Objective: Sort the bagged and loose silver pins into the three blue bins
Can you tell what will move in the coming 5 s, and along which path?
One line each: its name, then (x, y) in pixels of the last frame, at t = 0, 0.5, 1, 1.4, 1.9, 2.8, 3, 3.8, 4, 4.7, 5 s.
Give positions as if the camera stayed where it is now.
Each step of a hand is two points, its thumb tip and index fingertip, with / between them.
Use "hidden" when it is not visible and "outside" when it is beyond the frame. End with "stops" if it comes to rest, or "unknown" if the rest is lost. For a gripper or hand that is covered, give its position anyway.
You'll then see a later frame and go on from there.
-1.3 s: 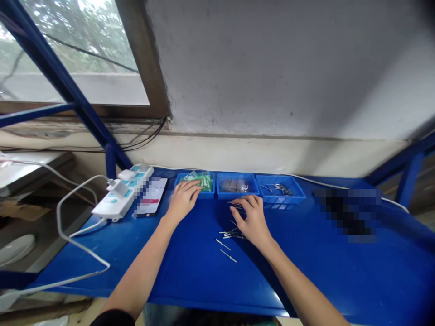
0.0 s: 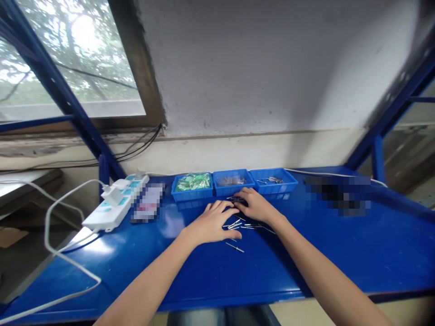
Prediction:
left hand: (241, 240)/(241, 213) (233, 254)/(238, 220) (223, 224)/(226, 228) (220, 215)/(224, 217) (219, 212)/(220, 208) (220, 214)/(222, 210) (212, 221)/(212, 222) (220, 203)/(215, 204) (216, 206)/(216, 210) (222, 202)/(227, 196) (227, 212)/(224, 210)
right hand: (236, 204)/(232, 198) (233, 202)/(233, 197) (233, 208)/(236, 211) (231, 215)/(229, 214) (250, 190)/(249, 193) (245, 195)/(244, 195) (271, 175)/(278, 167) (269, 177)/(270, 172) (261, 187)/(259, 184) (243, 200)/(243, 206) (268, 179)/(269, 177)

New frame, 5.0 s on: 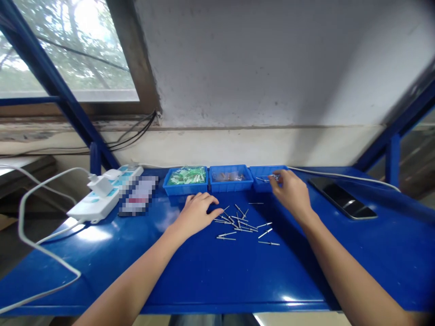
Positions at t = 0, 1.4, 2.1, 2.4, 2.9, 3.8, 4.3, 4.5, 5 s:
left hand: (222, 209)/(219, 206) (216, 203)/(220, 203) (213, 215)/(213, 215) (218, 205)/(218, 212) (220, 215)/(219, 220) (220, 208)/(220, 212) (224, 224)/(227, 222) (224, 215)/(223, 220) (231, 225)/(228, 214)
right hand: (270, 176)/(271, 173) (234, 200)/(233, 203) (224, 213)/(221, 204) (227, 210)/(228, 211) (264, 179)/(267, 172) (241, 196)/(240, 191) (269, 176)/(271, 172) (247, 191)/(247, 190) (262, 179)/(262, 182)

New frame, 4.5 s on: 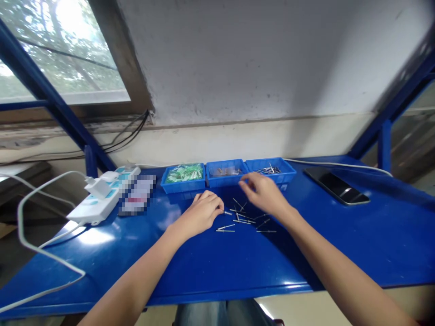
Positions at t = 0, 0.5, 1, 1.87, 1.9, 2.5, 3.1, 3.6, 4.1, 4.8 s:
bunch of loose silver pins: (242, 216) (242, 216) (242, 216) (242, 216) (242, 216) (242, 216) (242, 216) (234, 204) (238, 212) (238, 212)
left hand: (221, 209)/(221, 213) (229, 217)/(226, 208) (218, 213)/(218, 213) (217, 200)/(218, 206) (216, 198)/(217, 205) (220, 198)/(223, 206) unknown
right hand: (243, 183)/(243, 183) (257, 171)/(257, 173) (227, 202)/(225, 198) (223, 202)/(224, 204) (222, 204)/(224, 207) (234, 197)/(236, 204) (256, 241)/(247, 192) (223, 212)/(222, 204) (231, 194)/(229, 194) (264, 167)/(265, 161)

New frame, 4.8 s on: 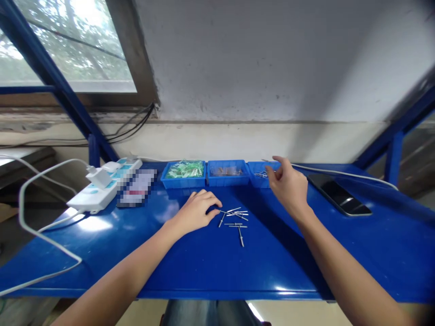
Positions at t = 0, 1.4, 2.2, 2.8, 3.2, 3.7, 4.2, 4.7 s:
left hand: (219, 210)/(222, 209) (219, 204)/(219, 207) (236, 227)/(238, 224) (222, 201)/(220, 196) (233, 223)/(237, 214) (223, 208)/(224, 214) (242, 240)/(244, 230) (223, 203)/(223, 193)
right hand: (265, 172)/(267, 166) (232, 203)/(230, 206) (269, 173)/(269, 168) (231, 206)/(228, 207) (267, 174)/(267, 170) (230, 207)/(228, 199) (273, 170)/(279, 161) (231, 205)/(228, 204)

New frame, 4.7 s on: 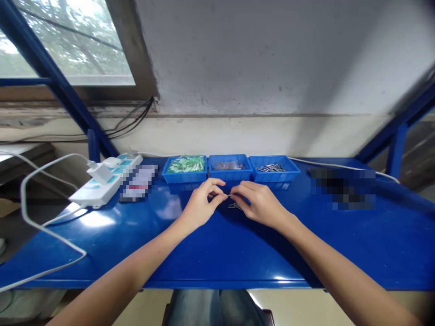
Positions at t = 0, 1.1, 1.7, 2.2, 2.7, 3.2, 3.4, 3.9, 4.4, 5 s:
bunch of loose silver pins: (234, 206) (234, 206) (234, 206) (234, 206) (246, 212) hidden hidden hidden hidden hidden
left hand: (225, 195)/(226, 186) (229, 208)/(230, 202) (225, 193)/(225, 199) (226, 199)/(225, 202) (246, 215)/(249, 209) (227, 208)/(226, 208) (227, 206)/(227, 208) (228, 195)/(230, 196) (229, 194)/(230, 195) (221, 203)/(221, 207)
right hand: (234, 197)/(231, 196) (245, 185)/(242, 181) (236, 196)/(235, 197) (245, 189)/(244, 185) (274, 166)/(281, 159) (234, 205)/(231, 200) (231, 208)/(232, 202) (236, 197)/(235, 198) (237, 196)/(234, 197) (263, 172)/(265, 168)

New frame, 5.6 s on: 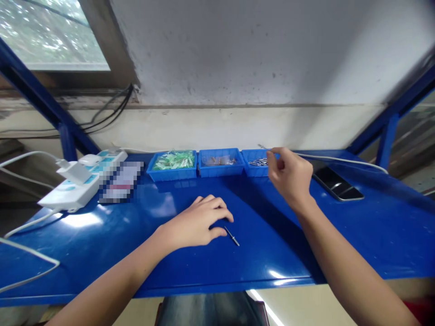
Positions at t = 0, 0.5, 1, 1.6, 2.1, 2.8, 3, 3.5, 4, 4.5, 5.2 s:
blue plastic bin: (221, 162) (221, 162) (221, 162) (226, 180) (224, 174) (222, 168) (223, 166) (221, 168) (220, 168) (217, 166) (227, 170)
blue plastic bin: (263, 163) (263, 163) (265, 162) (270, 163) (263, 165) (254, 167) (251, 168) (256, 169) (266, 168) (264, 169) (277, 159)
clear bag of pins: (220, 160) (220, 160) (220, 160) (224, 176) (224, 171) (234, 182) (235, 179) (232, 186) (226, 189) (222, 188) (229, 194)
bunch of loose silver pins: hidden (263, 162) (262, 162) (269, 162) (263, 166) (255, 168) (251, 170) (246, 178) (258, 185) (253, 196) (253, 196)
silver pin: (232, 237) (221, 198) hidden hidden hidden hidden hidden hidden hidden hidden hidden
left hand: (227, 228)/(233, 222) (215, 197)/(217, 202) (225, 200)/(229, 195) (231, 190)/(219, 184) (215, 192)/(215, 185) (223, 184)/(233, 179) (232, 191)/(235, 172) (231, 192)/(221, 171) (216, 193)/(206, 156) (212, 193)/(205, 159) (210, 193)/(219, 162)
right hand: (265, 160)/(266, 157) (220, 202)/(219, 200) (253, 166)/(258, 159) (277, 164)/(283, 164) (283, 162)/(281, 155) (264, 164)/(264, 154) (258, 165)/(259, 156) (257, 176)/(279, 162) (273, 180)/(291, 163) (271, 182)/(285, 164) (286, 160)/(298, 151)

